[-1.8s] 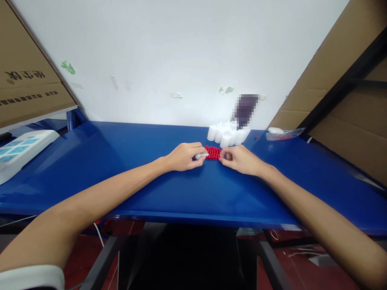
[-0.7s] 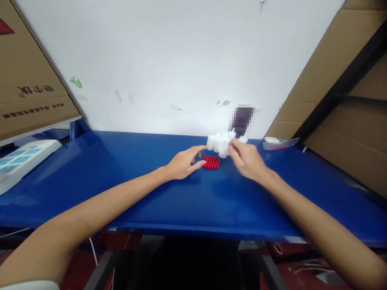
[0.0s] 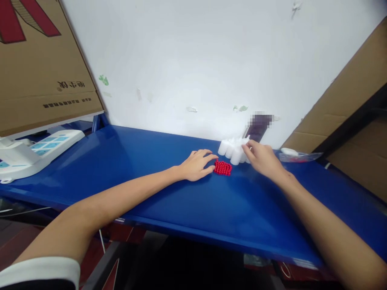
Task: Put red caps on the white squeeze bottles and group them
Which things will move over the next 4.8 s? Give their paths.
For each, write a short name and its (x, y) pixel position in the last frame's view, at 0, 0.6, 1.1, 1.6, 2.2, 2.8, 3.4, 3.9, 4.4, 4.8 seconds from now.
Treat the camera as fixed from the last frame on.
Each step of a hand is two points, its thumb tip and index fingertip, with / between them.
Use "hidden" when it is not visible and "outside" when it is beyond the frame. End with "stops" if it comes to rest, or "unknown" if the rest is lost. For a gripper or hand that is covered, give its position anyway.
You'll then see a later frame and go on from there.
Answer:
white squeeze bottle: (235, 157) (235, 157) (238, 156) (238, 160) (245, 172) (242, 179) (241, 179) stops
small white nozzle piece: (245, 143) (250, 152) hidden hidden hidden hidden hidden hidden hidden hidden
left hand: (216, 167)/(219, 159) (216, 167)/(219, 159) (215, 167)/(219, 159) (216, 167)/(219, 160) (214, 166)/(217, 160) (215, 166)/(218, 158) (216, 166)/(218, 158) (214, 166)/(217, 160) (213, 165)/(215, 166) (212, 166)/(215, 168)
right hand: (243, 146)/(246, 153) (243, 150)/(253, 154) (243, 153)/(240, 145) (239, 154)/(237, 151) (244, 159)/(246, 166) (237, 166)/(240, 172) (235, 166)/(237, 172) stops

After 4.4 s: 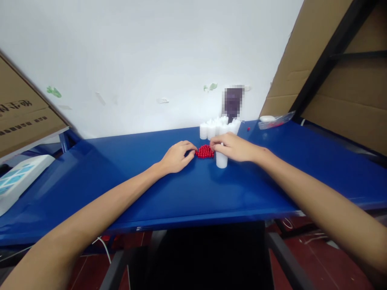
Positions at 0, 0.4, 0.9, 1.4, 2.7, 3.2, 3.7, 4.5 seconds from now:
left hand: (195, 152)/(199, 152) (194, 154)/(199, 154) (193, 155)/(198, 154) (194, 155)/(198, 154) (196, 157)/(196, 157) (192, 158)/(193, 155) (187, 155)/(195, 155) (188, 158)/(196, 156)

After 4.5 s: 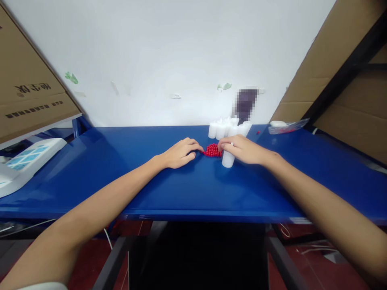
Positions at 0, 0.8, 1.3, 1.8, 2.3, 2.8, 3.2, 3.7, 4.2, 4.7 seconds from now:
white squeeze bottle: (228, 158) (228, 158) (228, 158) (228, 158) (228, 158) (228, 158) (228, 158) (222, 159) (212, 164) (214, 162)
small red cap: hidden hidden hidden hidden hidden hidden (203, 154) (203, 142) (212, 149) (211, 146)
left hand: (196, 154)/(204, 154) (199, 157)/(205, 155) (200, 160)/(207, 155) (200, 159)/(206, 155) (203, 158)/(204, 157) (203, 158)/(205, 160) (203, 157)/(207, 155) (203, 143)/(204, 142) (211, 148)/(213, 149) (209, 148)/(213, 150)
right hand: (222, 146)/(226, 155) (222, 145)/(227, 155) (222, 145)/(227, 155) (222, 145)/(225, 155) (222, 145)/(226, 155) (222, 145)/(227, 155) (222, 145)/(226, 155) (215, 148)/(215, 152) (207, 152)/(207, 157) (213, 144)/(211, 147)

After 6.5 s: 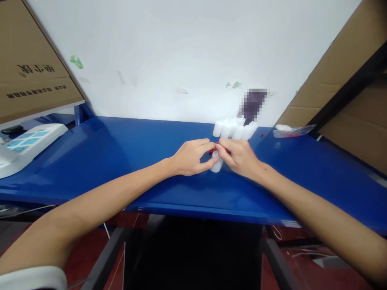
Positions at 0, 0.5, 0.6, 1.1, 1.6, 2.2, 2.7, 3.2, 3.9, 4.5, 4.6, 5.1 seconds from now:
white nozzle lid: (216, 154) (216, 153) (215, 149) (183, 134) stops
small red cap: (216, 147) (217, 145) (216, 141) (183, 128) stops
left hand: (218, 159)/(213, 155) (220, 159)/(215, 156) (218, 154)/(214, 151) (187, 133)/(182, 133) (183, 121)/(193, 116) (204, 133)/(214, 132) (206, 136)/(216, 137) (215, 142)/(226, 133) (204, 155)/(197, 154) (203, 154)/(195, 156) stops
right hand: (218, 147)/(226, 156) (217, 148)/(221, 152) (218, 148)/(219, 148) (212, 157)/(211, 157) (205, 170)/(201, 161) (211, 152)/(214, 148) (210, 159)/(206, 154) (210, 153)/(212, 158) (220, 152)/(221, 152) (219, 153)/(220, 152) (219, 153)/(220, 153) (220, 155)/(229, 158)

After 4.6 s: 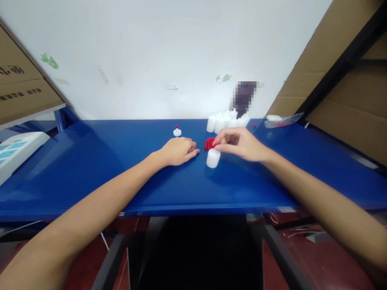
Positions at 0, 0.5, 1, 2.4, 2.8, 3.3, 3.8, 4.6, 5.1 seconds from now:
white nozzle lid: hidden hidden hidden (228, 141) (227, 141) (225, 143) (223, 144) (218, 149) (223, 144)
left hand: (199, 151)/(189, 155) (199, 151)/(189, 155) (199, 151)/(189, 155) (218, 150)/(216, 150) (218, 152)/(215, 150) (217, 159)/(213, 157) (218, 159)/(215, 161) (220, 157)/(218, 161) (221, 152)/(227, 156)
right hand: (214, 148)/(216, 148) (216, 150)/(225, 152) (212, 148)/(217, 154) (231, 128)/(237, 139) (230, 129)/(235, 140) (227, 131)/(234, 141) (226, 133)/(232, 143) (220, 140)/(232, 145) (224, 132)/(237, 141)

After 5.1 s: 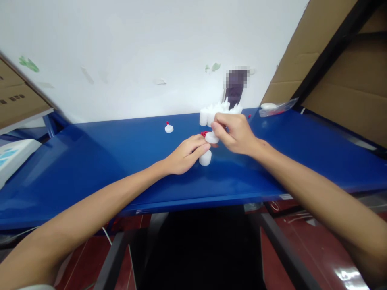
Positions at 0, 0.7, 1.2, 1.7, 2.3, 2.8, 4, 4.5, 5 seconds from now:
white nozzle lid: (212, 138) (212, 138) (211, 145) (207, 149) (199, 137) (155, 116) (180, 114) hidden hidden
small red cap: hidden hidden (210, 152) (205, 142) (198, 127) (148, 105) (197, 117) hidden hidden
left hand: (210, 146)/(219, 149) (211, 148)/(218, 155) (217, 167)/(214, 158) (217, 162)/(212, 157) (208, 143)/(206, 134) (164, 117)/(160, 114) (170, 114)/(172, 111) (197, 122)/(200, 115) (197, 119)/(199, 120)
right hand: (212, 125)/(226, 134) (212, 125)/(224, 134) (211, 133)/(224, 141) (208, 140)/(219, 146) (203, 132)/(210, 141) (203, 138)/(210, 144) (210, 131)/(217, 136) (229, 129)/(237, 135) (229, 121)/(235, 126)

